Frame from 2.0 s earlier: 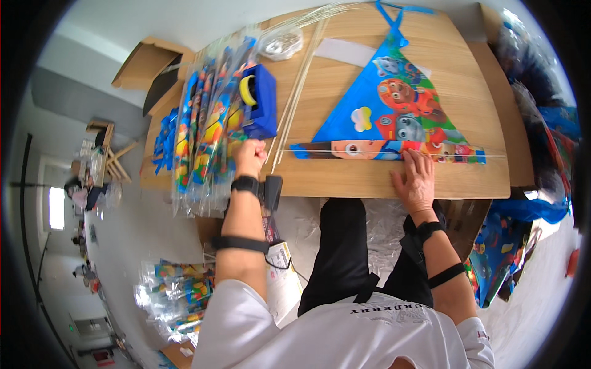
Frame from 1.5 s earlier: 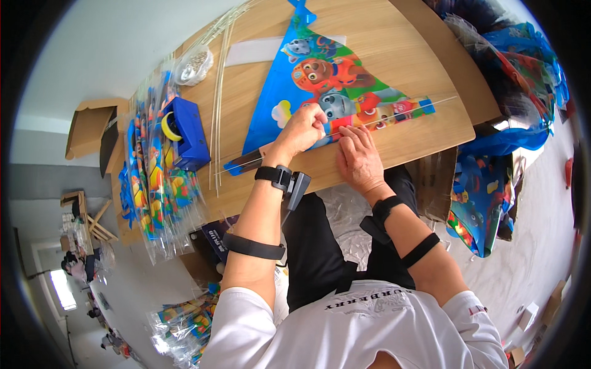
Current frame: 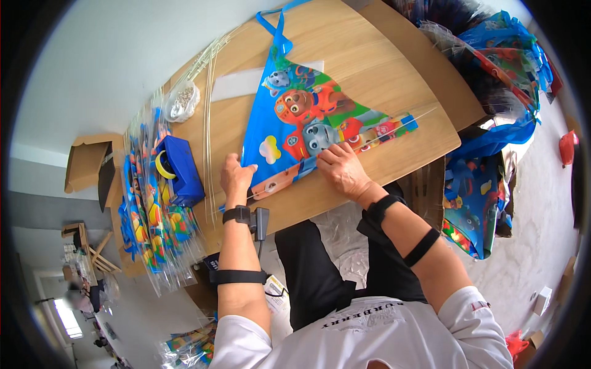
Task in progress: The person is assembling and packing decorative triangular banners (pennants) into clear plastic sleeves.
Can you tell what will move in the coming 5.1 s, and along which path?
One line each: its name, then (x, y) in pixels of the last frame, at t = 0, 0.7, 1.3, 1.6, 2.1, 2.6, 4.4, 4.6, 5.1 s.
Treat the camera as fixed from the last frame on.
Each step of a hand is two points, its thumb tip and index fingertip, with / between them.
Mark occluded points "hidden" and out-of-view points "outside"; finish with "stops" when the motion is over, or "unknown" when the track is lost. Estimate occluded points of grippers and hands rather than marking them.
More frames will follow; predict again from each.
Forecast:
blue cartoon-print triangular banner: (300, 122) (312, 142) (322, 151) (324, 151) (325, 152) (337, 149) (336, 148) (337, 146) (325, 153)
left hand: (255, 167)/(235, 157) (252, 193)/(245, 190) (249, 195)/(250, 194) (249, 195)/(251, 195) (237, 201)/(237, 198) (375, 121)/(364, 103) (331, 155)/(323, 153) (327, 155)/(320, 153) (278, 170)/(274, 169)
right hand: (324, 172)/(322, 166) (341, 162)/(336, 155) (351, 143)/(350, 140) (369, 147)/(378, 136) (359, 162)/(366, 136) (358, 165)/(364, 139) (357, 165)/(366, 139) (361, 166)/(376, 137) (355, 160)/(375, 127)

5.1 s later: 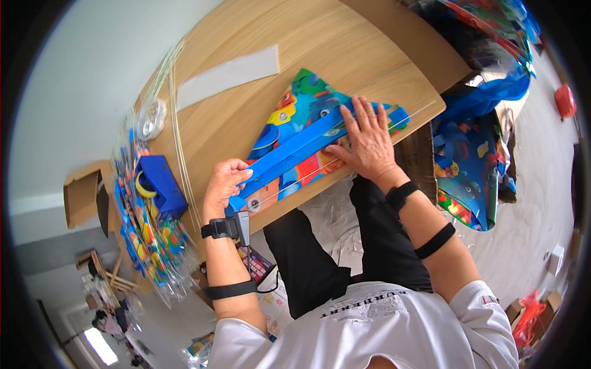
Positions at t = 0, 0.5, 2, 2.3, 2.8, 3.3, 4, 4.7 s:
blue cartoon-print triangular banner: (300, 143) (296, 145) (305, 141) (297, 146) (299, 141) (296, 134) (294, 133) (291, 140)
thin pale rod: (311, 174) (311, 174) (311, 174) (311, 174) (311, 158) (309, 134) hidden hidden
left hand: (252, 171)/(249, 171) (253, 178)/(246, 178) (245, 152)/(255, 168) (253, 164)/(256, 176) (265, 193)/(256, 178) (255, 171)/(251, 171) (256, 186)/(255, 171) (263, 190)/(255, 168)
right hand: (329, 147)/(346, 107) (323, 156)/(322, 120) (272, 203)/(272, 166) (319, 175)/(323, 124) (342, 145)/(333, 129) (325, 121)/(338, 117) (348, 135)/(336, 114) (304, 156)/(308, 139)

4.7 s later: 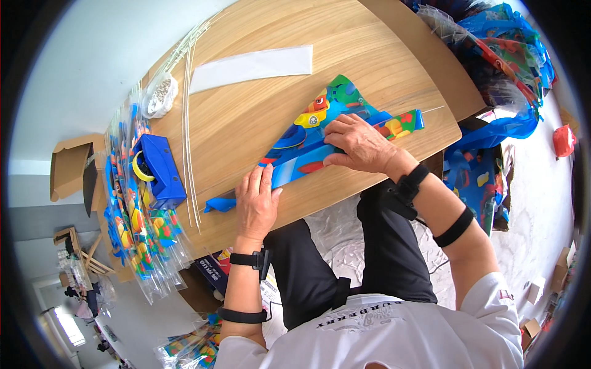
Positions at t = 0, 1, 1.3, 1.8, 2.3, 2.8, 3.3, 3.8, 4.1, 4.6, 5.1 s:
blue cartoon-print triangular banner: (314, 143) (311, 137) (307, 140) (296, 89) (256, 121) (232, 185) (233, 181) (239, 179) (280, 199) (260, 240) (239, 292)
thin pale rod: hidden hidden hidden hidden (269, 111) (240, 183) (243, 178) hidden hidden hidden hidden
clear plastic sleeve: (250, 65) (250, 65) (250, 65) (250, 65) (250, 65) (250, 65) (249, 64) (300, 22) (381, 90) (384, 106) (351, 118)
left hand: (274, 190)/(270, 166) (267, 157)/(258, 162) (271, 156)/(263, 160) (130, 185)/(125, 181) (260, 190)/(259, 196) (248, 237)/(250, 241) (249, 236)/(252, 241) (249, 235)/(252, 240) (259, 250)/(254, 253) (247, 299)/(243, 300) (227, 341)/(226, 343)
right hand: (327, 161)/(333, 145) (344, 111)/(321, 91) (347, 135)/(342, 125) (389, 98)/(386, 94) (265, 202)/(266, 206) (310, 75)/(311, 62) (313, 68)/(313, 70) (310, 24)/(308, 23) (394, 95)/(393, 99) (332, 118)/(342, 91) (313, 169)/(308, 151)

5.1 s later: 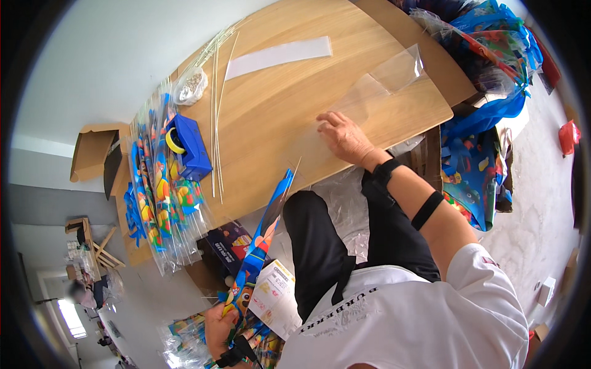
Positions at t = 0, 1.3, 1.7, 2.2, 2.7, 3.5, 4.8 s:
blue cartoon-print triangular banner: (252, 263) (315, 195) (294, 43) (303, 83) (334, 100) (332, 101) (331, 77)
clear plastic sleeve: (356, 103) (362, 94) outside (289, 30) (329, 49) (322, 62) (327, 78)
left hand: (234, 313)/(234, 315) (287, 249)/(279, 251) (300, 125)/(303, 132) (318, 145)/(317, 145) (337, 161)/(337, 159) (339, 159)/(337, 155) (331, 203)/(324, 189)
right hand: (324, 147)/(320, 131) (324, 201)/(322, 188) (304, 100)/(313, 97) (317, 108)/(316, 94) (339, 125)/(340, 112) (335, 129)/(336, 115) (337, 160)/(334, 149)

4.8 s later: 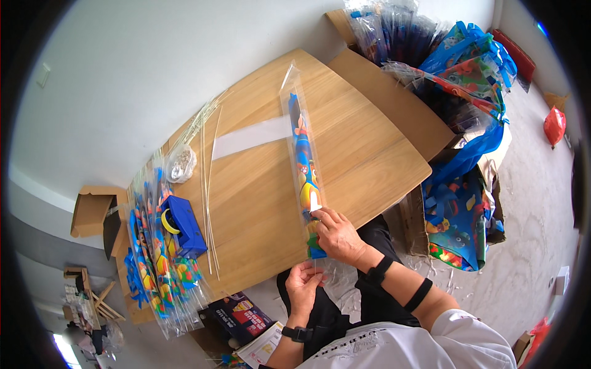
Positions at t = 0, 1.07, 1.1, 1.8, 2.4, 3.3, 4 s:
blue cartoon-print triangular banner: (305, 166) (307, 128) (306, 127) (302, 136) (302, 136) (322, 144) (324, 146)
clear plastic sleeve: (304, 161) (307, 140) (308, 139) (306, 143) (306, 143) (325, 151) (325, 153)
left hand: (320, 275)/(312, 263) (315, 222)/(299, 204) (314, 220)/(299, 201) (310, 211)/(288, 187) (311, 212)/(293, 186) (336, 240)/(336, 220) (330, 237)/(333, 226)
right hand: (321, 237)/(317, 227) (326, 220)/(323, 210) (328, 216)/(325, 206) (314, 224)/(312, 220) (375, 278)/(378, 275) (365, 230)/(356, 208) (356, 231)/(354, 222)

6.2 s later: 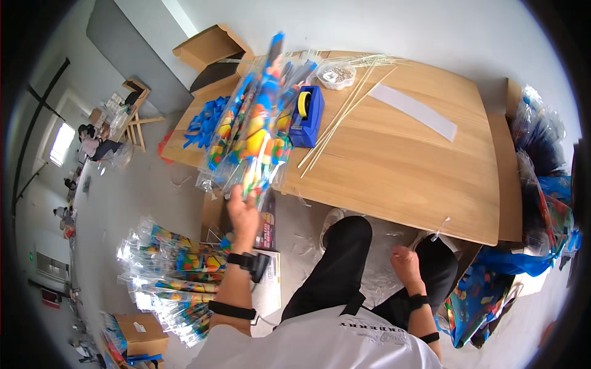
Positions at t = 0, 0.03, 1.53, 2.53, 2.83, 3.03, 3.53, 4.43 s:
blue cartoon-print triangular banner: hidden hidden (561, 174) (458, 239) (454, 243) (453, 241) (410, 199) (433, 162)
left hand: (254, 188)/(250, 187) (243, 188)/(239, 186) (431, 235)/(442, 215) (426, 189)/(441, 182) (417, 205)/(420, 204) (417, 219)/(422, 216) (348, 130)/(350, 130) (374, 186)/(377, 185)
right hand: (393, 257)/(394, 250) (390, 258)/(391, 250) (555, 237)/(553, 237) (504, 291)/(503, 289) (499, 274)/(513, 258) (453, 275)/(460, 268) (467, 300)/(467, 295) (521, 279)/(526, 270)

